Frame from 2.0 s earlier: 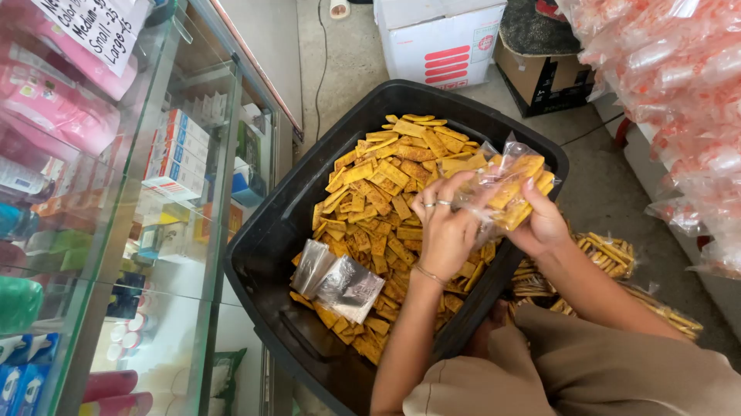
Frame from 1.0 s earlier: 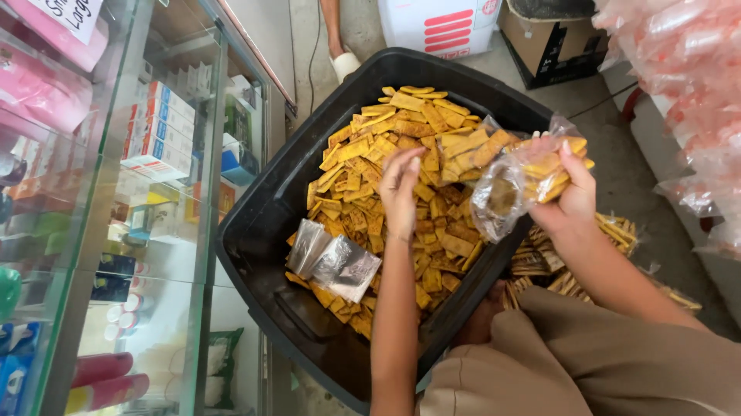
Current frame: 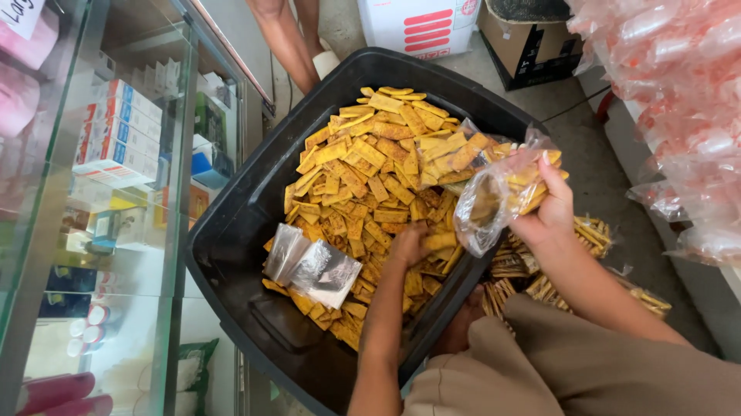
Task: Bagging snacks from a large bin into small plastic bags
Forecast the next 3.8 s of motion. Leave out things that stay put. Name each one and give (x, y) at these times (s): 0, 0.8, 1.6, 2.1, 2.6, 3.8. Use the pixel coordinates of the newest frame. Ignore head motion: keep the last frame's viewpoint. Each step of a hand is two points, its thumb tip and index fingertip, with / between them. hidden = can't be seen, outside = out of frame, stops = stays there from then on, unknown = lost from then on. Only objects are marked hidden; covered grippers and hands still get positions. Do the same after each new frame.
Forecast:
clear plastic bag of yellow crackers: (509, 191) (500, 191) (500, 188) (508, 172) (521, 164) (484, 178)
small stack of yellow crackers: (439, 242) (436, 240) (419, 221) (390, 189) (448, 192) hidden
left hand: (434, 249)/(437, 232) (446, 243)/(428, 234) (453, 255)/(451, 231) (389, 200)/(369, 181) (422, 208)/(434, 197) (451, 209)/(452, 186)
right hand: (538, 157)/(525, 153) (525, 155)/(512, 150) (534, 149)/(510, 142) (553, 146)/(529, 138) (560, 138)/(547, 124) (512, 157)/(488, 147)

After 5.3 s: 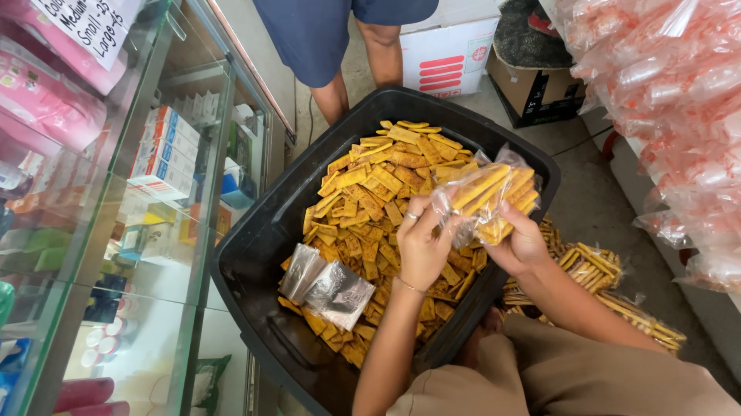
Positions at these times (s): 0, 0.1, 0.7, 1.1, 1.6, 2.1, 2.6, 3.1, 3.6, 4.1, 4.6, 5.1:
clear plastic bag of yellow crackers: (489, 199) (487, 198) (491, 191) (501, 192) (502, 189) (502, 191) (479, 185) (493, 187) (513, 178) (518, 175) (534, 172) (537, 179)
left hand: (460, 211)/(454, 193) (461, 214)/(453, 185) (462, 191)/(482, 182) (466, 197)/(472, 191) (479, 177)/(482, 165) (486, 179)/(486, 171) (461, 158)/(473, 155) (493, 155)/(503, 156) (486, 192)/(460, 134) (490, 220)/(489, 190) (493, 217)/(483, 195) (508, 210)/(491, 174)
right hand: (497, 197)/(486, 180) (501, 194)/(487, 183) (510, 189)/(501, 184) (509, 186)/(501, 173) (511, 188)/(500, 170) (507, 195)/(497, 175) (496, 191)/(472, 194) (456, 243)/(484, 182) (496, 199)/(518, 174) (510, 199)/(516, 157) (519, 213)/(545, 150) (513, 209)/(537, 165)

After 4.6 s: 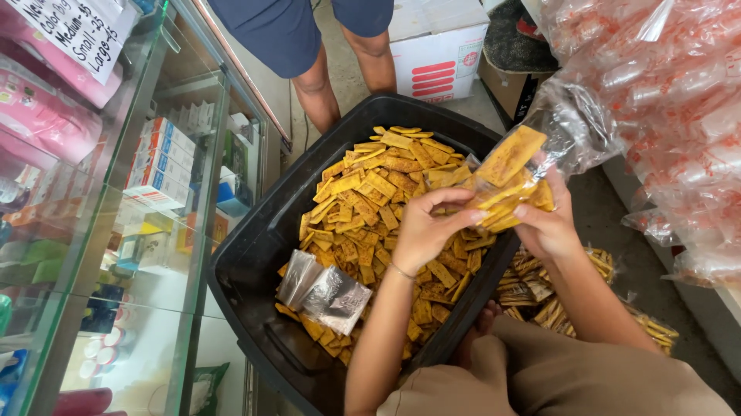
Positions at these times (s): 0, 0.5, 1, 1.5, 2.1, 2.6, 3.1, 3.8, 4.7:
clear plastic bag of yellow crackers: (521, 171) (524, 178) (512, 200) (501, 185) (483, 168) (483, 171) (486, 187) (483, 169) (501, 225)
left hand: (482, 216)/(472, 195) (495, 208)/(479, 174) (498, 143)/(512, 142) (449, 128)/(464, 124) (428, 135)/(442, 129) (443, 154)/(446, 145) (423, 158)/(438, 150) (518, 197)/(499, 163) (489, 192)/(493, 182)
right hand: (508, 211)/(531, 150) (502, 207)/(524, 164) (502, 213)/(508, 184) (493, 243)/(489, 179) (490, 227)/(501, 167) (478, 224)/(497, 166) (497, 225)/(497, 171) (483, 230)/(531, 160) (516, 195)/(534, 202)

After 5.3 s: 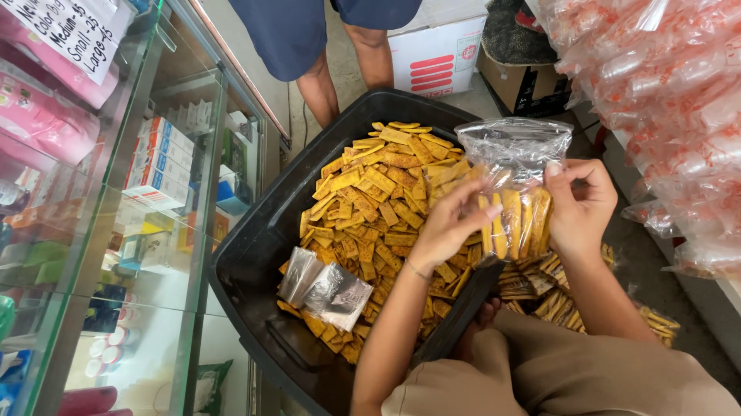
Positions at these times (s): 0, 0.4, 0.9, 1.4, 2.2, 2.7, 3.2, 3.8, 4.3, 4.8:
clear plastic bag of yellow crackers: (513, 199) (510, 193) (504, 198) (485, 198) (465, 199) (462, 210) (469, 213) (467, 207) stops
yellow rectangular cracker: hidden hidden hidden hidden hidden hidden hidden hidden (409, 204) (447, 189)
left hand: (496, 211)/(494, 180) (501, 222)/(496, 184) (475, 150)/(488, 154) (473, 174)/(501, 157) (439, 208)/(464, 180) (443, 213)/(456, 205) (456, 229)/(470, 210) (423, 243)/(421, 241) (398, 209)/(398, 199) (461, 197)/(465, 196)
right hand: (552, 166)/(561, 184) (549, 168)/(558, 185) (529, 173)/(540, 187) (514, 192)/(516, 190) (463, 179)/(456, 160) (476, 186)/(475, 187) (473, 188)/(473, 185) (480, 197)/(478, 196) (485, 198)/(487, 197) (472, 198)/(480, 198)

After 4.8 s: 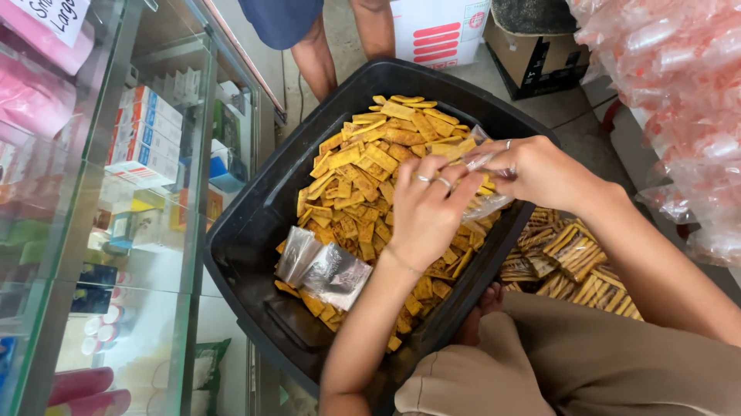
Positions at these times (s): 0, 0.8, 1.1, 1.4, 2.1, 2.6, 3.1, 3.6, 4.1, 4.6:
clear plastic bag of yellow crackers: (486, 188) (502, 196) (488, 188) (491, 189) (494, 194) (500, 198) (509, 193) (516, 213) (506, 215) (506, 209)
left hand: (475, 178)/(480, 176) (490, 193)/(500, 180) (455, 169)/(462, 156) (397, 190)/(386, 214) (397, 205)/(401, 212) (494, 176)/(488, 168) (496, 177)/(500, 173) (502, 181)/(508, 166) (484, 186)/(500, 166) (492, 186)/(512, 185)
right hand: (485, 179)/(494, 178) (497, 185)/(469, 167) (516, 173)/(513, 172) (514, 178)/(491, 171) (514, 192)/(491, 179) (518, 190)/(485, 173) (523, 190)/(490, 165) (528, 183)/(491, 165) (497, 185)/(475, 162) (510, 186)/(491, 163)

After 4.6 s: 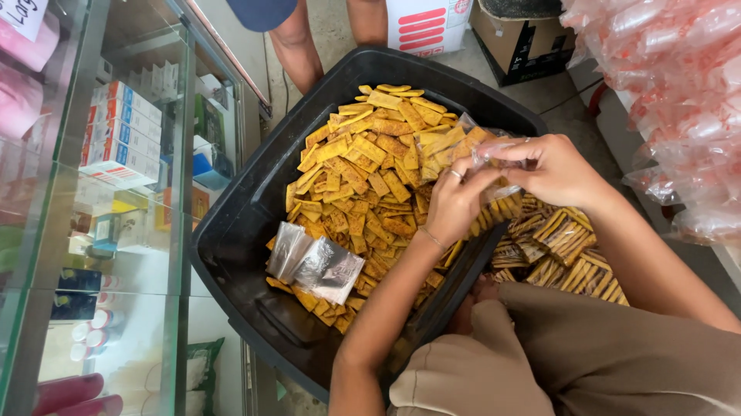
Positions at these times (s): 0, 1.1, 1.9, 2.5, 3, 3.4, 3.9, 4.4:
clear plastic bag of yellow crackers: (496, 196) (498, 198) (510, 210) (511, 194) (506, 194) (488, 197) (490, 195) (500, 198)
left hand: (481, 174)/(501, 172) (476, 184)/(510, 181) (503, 204)/(514, 203) (496, 227)/(461, 155) (513, 231)/(487, 190) (463, 191)/(477, 195) (495, 204)/(495, 204) (507, 196)/(498, 231)
right hand: (498, 173)/(479, 150) (491, 234)/(488, 188) (493, 225)/(492, 198) (507, 198)/(509, 181) (534, 151)/(519, 179) (495, 177)/(490, 188) (498, 177)/(503, 191) (512, 189)/(511, 194)

